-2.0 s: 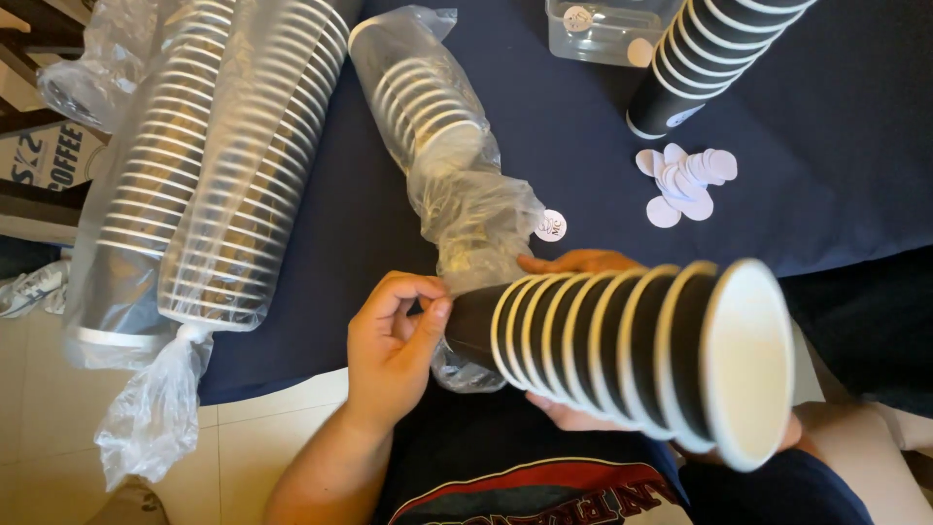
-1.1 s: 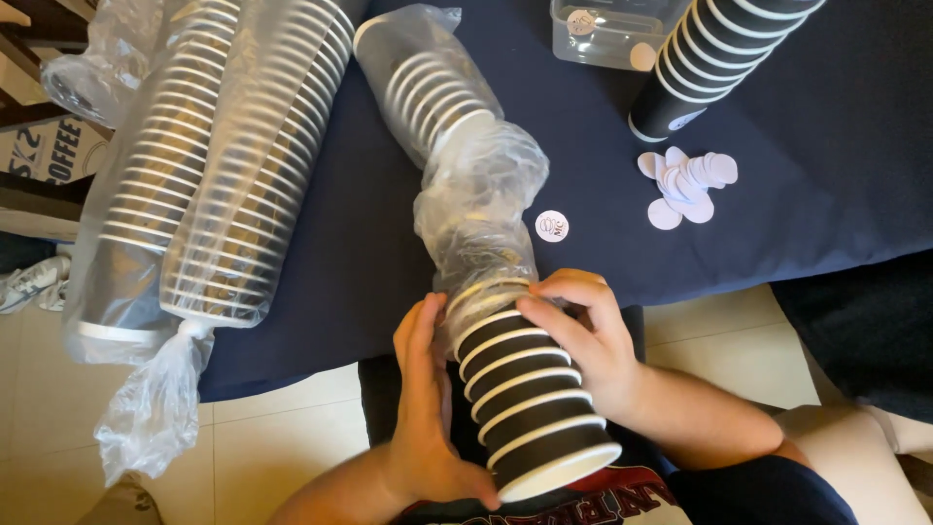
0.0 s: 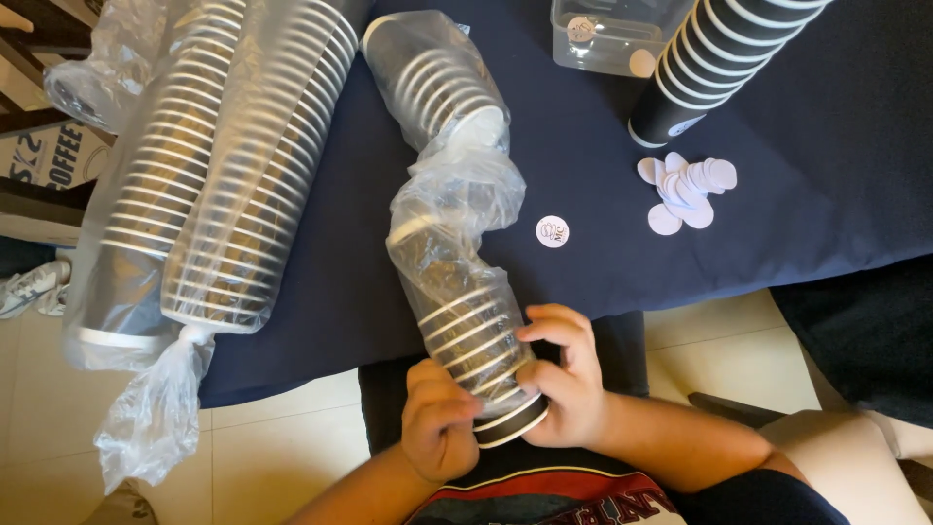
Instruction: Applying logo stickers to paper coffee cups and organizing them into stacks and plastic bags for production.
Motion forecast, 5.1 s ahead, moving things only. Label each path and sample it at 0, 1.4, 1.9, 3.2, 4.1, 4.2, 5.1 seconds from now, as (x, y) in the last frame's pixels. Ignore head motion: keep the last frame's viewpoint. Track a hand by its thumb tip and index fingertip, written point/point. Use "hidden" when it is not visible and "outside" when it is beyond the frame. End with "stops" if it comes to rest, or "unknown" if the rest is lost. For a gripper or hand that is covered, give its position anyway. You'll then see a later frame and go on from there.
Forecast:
stack of black paper cups: (466, 335) (501, 266) (505, 278) (461, 254) (456, 264) (456, 262) (464, 255)
clear plastic sleeve partly filled with cups: (452, 211) (497, 182) (475, 190) (447, 183) (447, 193) (446, 190) (448, 201)
left hand: (463, 412)/(475, 412) (453, 298)/(460, 292) (486, 368)/(482, 344) (450, 350)/(427, 353) (462, 364)/(403, 262) (465, 361)/(412, 259) (458, 348)/(436, 311)
right hand: (504, 398)/(523, 386) (504, 369)/(508, 290) (516, 375)/(537, 375) (519, 336)/(520, 323) (516, 348)/(533, 341) (515, 346)/(532, 339) (515, 328)/(525, 322)

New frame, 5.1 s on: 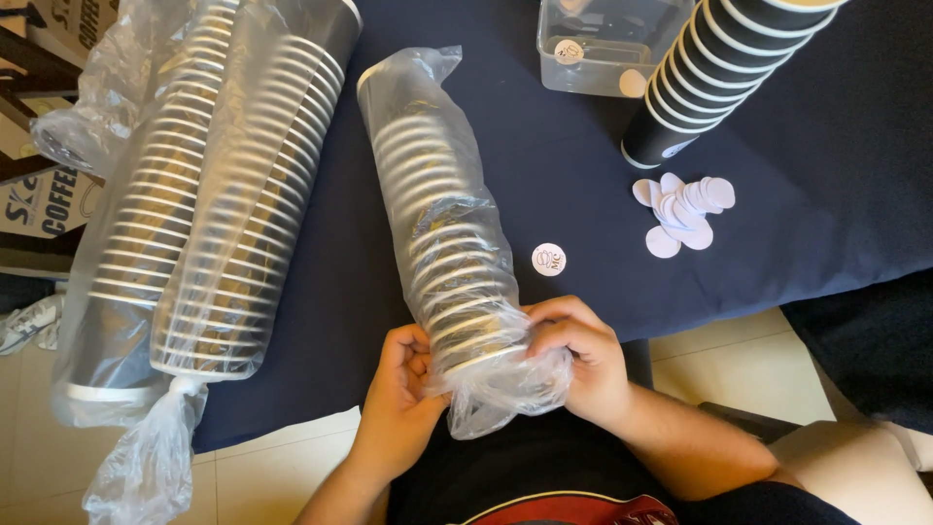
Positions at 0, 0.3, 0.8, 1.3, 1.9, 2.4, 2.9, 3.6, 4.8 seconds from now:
stack of black paper cups: (462, 287) (463, 287) (457, 290) (457, 290) (457, 291) (454, 290) (456, 303) (451, 314) (453, 317)
clear plastic sleeve partly filled with cups: (443, 233) (443, 232) (439, 229) (438, 229) (440, 230) (436, 229) (433, 237) (419, 250) (420, 254)
left hand: (460, 382)/(437, 345) (454, 391)/(436, 344) (451, 393)/(430, 349) (451, 389)/(431, 347) (451, 391)/(431, 348) (442, 388)/(426, 345) (427, 381)/(415, 383) (443, 397)/(415, 390) (435, 391)/(414, 395)
right hand: (518, 363)/(528, 356) (516, 360)/(529, 349) (508, 358)/(525, 337) (508, 355)/(523, 336) (509, 358)/(524, 336) (504, 359)/(517, 331) (504, 342)/(487, 301) (503, 383)/(475, 298) (529, 374)/(490, 300)

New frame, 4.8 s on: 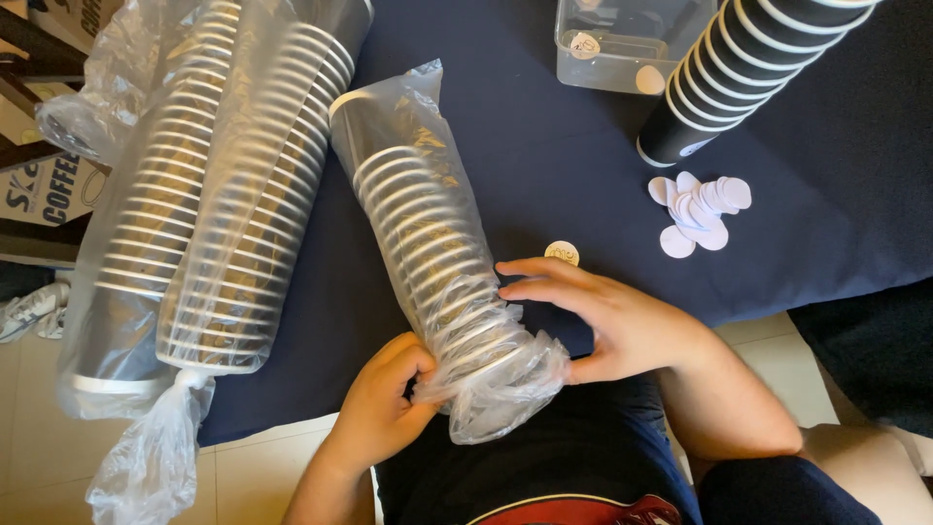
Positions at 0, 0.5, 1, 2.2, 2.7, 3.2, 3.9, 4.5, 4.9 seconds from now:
small bunch of round stickers: hidden (454, 30) (454, 30) (456, 92) (448, 87) (493, 165) (574, 196) stops
left hand: (442, 388)/(421, 391) (433, 386)/(421, 388) (434, 385)/(428, 381) (440, 370)/(428, 388) (439, 367)/(428, 387) (430, 409)/(425, 387) (440, 391)/(424, 383) (438, 393)/(425, 384) (446, 391)/(425, 384)
right hand: (540, 373)/(502, 296) (520, 349)/(499, 309) (533, 379)/(500, 308) (478, 110)/(460, 42) (428, 141)/(443, 112) (506, 178)/(484, 170) (584, 191)/(552, 180) (564, 242)/(556, 228) (591, 174)/(572, 146)

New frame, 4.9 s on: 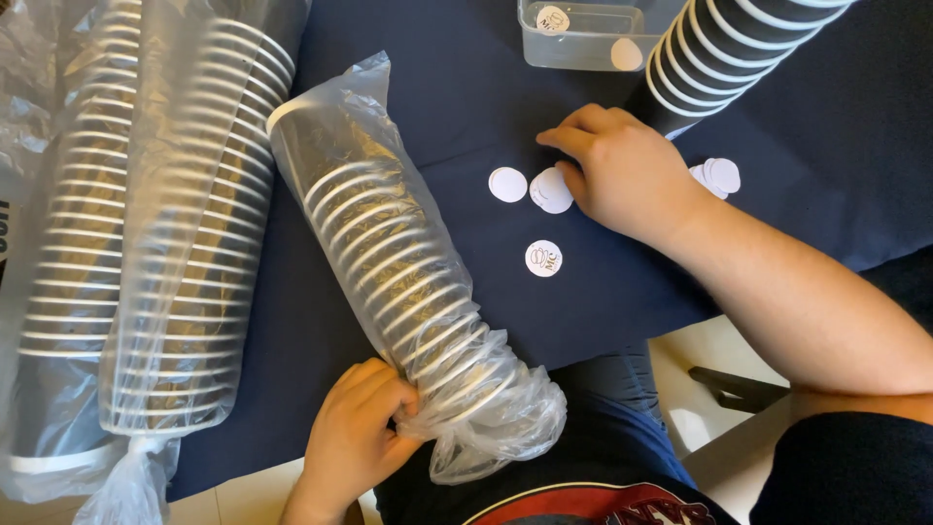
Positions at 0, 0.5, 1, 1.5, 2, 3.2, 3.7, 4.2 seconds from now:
small bunch of round stickers: (551, 190) (552, 193) (551, 196) (552, 196) (574, 180) stops
round white sticker, blank side up: (507, 184) (507, 184) (507, 184) (507, 184) (507, 184) (545, 189) (552, 205) (552, 207)
right hand: (565, 169)/(542, 138) (567, 185)/(551, 181) (690, 196)/(675, 176) (545, 223)/(532, 174) (590, 169)/(580, 169) (552, 176)/(542, 165) (560, 219)/(555, 215) (564, 229)/(549, 197)

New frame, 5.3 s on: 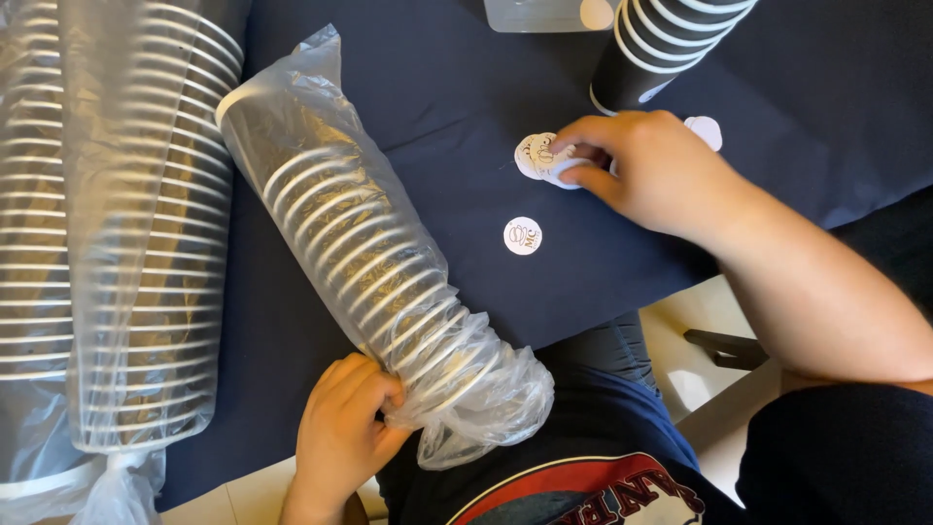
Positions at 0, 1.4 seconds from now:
round white logo sticker: (522, 235) (546, 142)
right hand: (568, 172)/(554, 151) (550, 141)/(553, 124)

